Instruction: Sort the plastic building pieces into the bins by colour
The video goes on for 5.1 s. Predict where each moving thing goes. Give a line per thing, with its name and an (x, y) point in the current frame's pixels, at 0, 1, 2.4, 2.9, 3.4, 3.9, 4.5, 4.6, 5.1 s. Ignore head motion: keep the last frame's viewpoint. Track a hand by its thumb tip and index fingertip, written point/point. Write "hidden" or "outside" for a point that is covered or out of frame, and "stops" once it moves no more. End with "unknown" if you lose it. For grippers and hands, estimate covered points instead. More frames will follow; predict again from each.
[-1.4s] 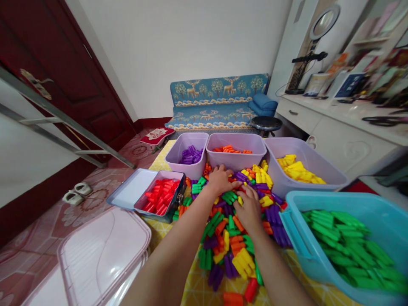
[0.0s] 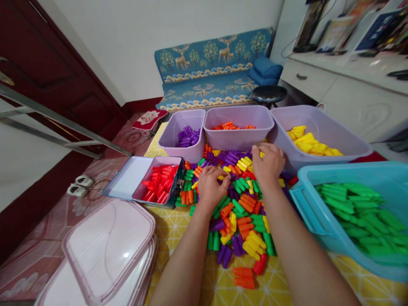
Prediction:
left hand: (228, 176)/(228, 178) (224, 170)/(226, 166) (224, 174)/(226, 170) (220, 171)/(222, 167) (219, 172)/(224, 167) (237, 233)/(221, 196) (230, 225)/(218, 195) (229, 220)/(217, 191) (237, 188)/(228, 167)
right hand: (257, 148)/(255, 150) (237, 171)/(233, 165) (252, 167)/(261, 163) (229, 186)/(231, 167) (266, 223)/(277, 200) (234, 198)/(234, 176) (253, 176)/(267, 165) (251, 171)/(261, 163) (244, 170)/(236, 170)

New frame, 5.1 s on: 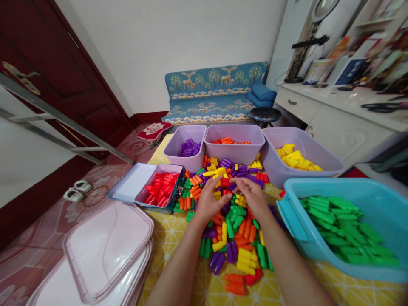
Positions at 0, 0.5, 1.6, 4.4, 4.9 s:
left hand: (231, 195)/(223, 176) (227, 192)/(227, 182) (218, 185)/(221, 183) unknown
right hand: (237, 179)/(231, 178) (231, 189)/(228, 182) (232, 193)/(228, 189) stops

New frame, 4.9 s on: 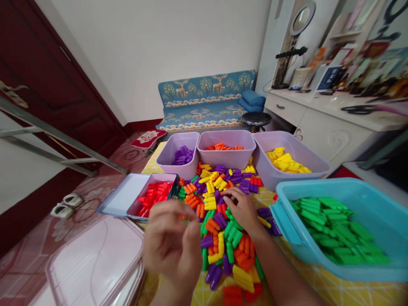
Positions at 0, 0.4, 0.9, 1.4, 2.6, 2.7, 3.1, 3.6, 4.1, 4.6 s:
yellow building piece: hidden hidden hidden hidden (228, 191) (224, 193) (211, 195) (222, 184) hidden hidden
left hand: (188, 220)/(183, 220) (207, 194)/(208, 182) (211, 203)/(215, 191) (208, 199)/(211, 189) (213, 199)/(213, 193) (213, 202)/(214, 191) (210, 200)/(211, 193) (211, 199)/(214, 199) (211, 199)/(215, 201) (206, 196)/(212, 193)
right hand: (226, 197)/(222, 195) (226, 197)/(222, 194) (225, 186)/(223, 173) (221, 192)/(219, 188) (227, 193)/(226, 189) (224, 195)/(220, 188) (217, 201)/(212, 191) (226, 187)/(228, 183) (239, 190)/(238, 182) (224, 208)/(220, 191)

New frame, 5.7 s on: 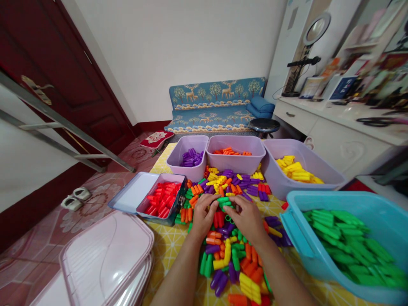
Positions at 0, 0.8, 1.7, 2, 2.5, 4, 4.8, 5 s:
purple building piece: hidden hidden (222, 203) (222, 204) (191, 160) hidden hidden hidden
left hand: (217, 202)/(222, 197) (215, 209)/(223, 196) (224, 207)/(224, 194) (223, 207)/(226, 200) (193, 168)/(190, 156) (219, 196)/(219, 192) (219, 196)/(221, 193) (224, 199)/(223, 194)
right hand: (227, 205)/(227, 200) (243, 200)/(246, 186) (229, 204)/(227, 196) (231, 201)/(229, 202) (234, 200)/(230, 202) (233, 200)/(232, 195) (226, 205)/(224, 198) (229, 204)/(226, 198)

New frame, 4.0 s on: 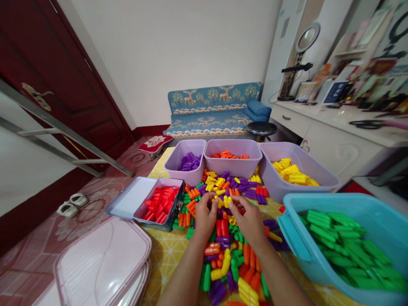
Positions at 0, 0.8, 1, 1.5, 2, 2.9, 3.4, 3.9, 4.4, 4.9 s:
yellow building piece: (223, 202) (221, 204) (225, 204) (226, 204) (287, 161) hidden hidden hidden hidden hidden
yellow building piece: hidden hidden hidden hidden hidden hidden hidden hidden (224, 192) (221, 202)
left hand: (216, 200)/(217, 196) (217, 200)/(218, 197) (222, 203)/(221, 198) (224, 206)/(227, 202) (220, 203)/(225, 201) (224, 206)/(227, 196) (220, 201)/(223, 198) (225, 183)/(217, 172) (228, 196)/(228, 189) (222, 207)/(225, 194)
right hand: (231, 204)/(229, 199) (223, 209)/(221, 202) (227, 208)/(224, 202) (230, 206)/(229, 200) (269, 181)/(279, 168) (227, 204)/(224, 199) (228, 204)/(225, 200) (244, 196)/(242, 194) (246, 196)/(243, 194) (234, 200)/(235, 194)

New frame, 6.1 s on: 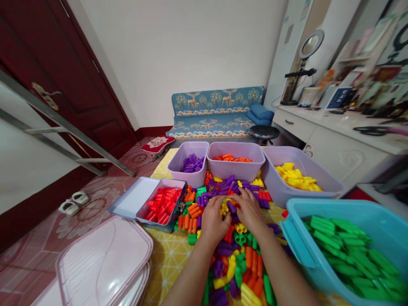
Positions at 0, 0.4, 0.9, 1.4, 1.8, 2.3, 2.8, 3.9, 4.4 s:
yellow building piece: (225, 207) (229, 202) (230, 203) (234, 202) (232, 205) (258, 183) (314, 182) stops
left hand: (227, 214)/(228, 197) (230, 211)/(227, 195) (227, 208)/(227, 202) (230, 208)/(228, 204) (227, 206)/(227, 204) (218, 201)/(225, 204) (219, 201)/(226, 204) (220, 211)/(212, 195) (216, 206)/(216, 200)
right hand: (239, 206)/(230, 197) (234, 202)/(230, 201) (233, 207)/(233, 207) (237, 204)/(240, 207) (235, 207)/(235, 210) (260, 194)/(254, 192) (246, 206)/(246, 193) (235, 209)/(234, 202) (235, 209)/(233, 203)

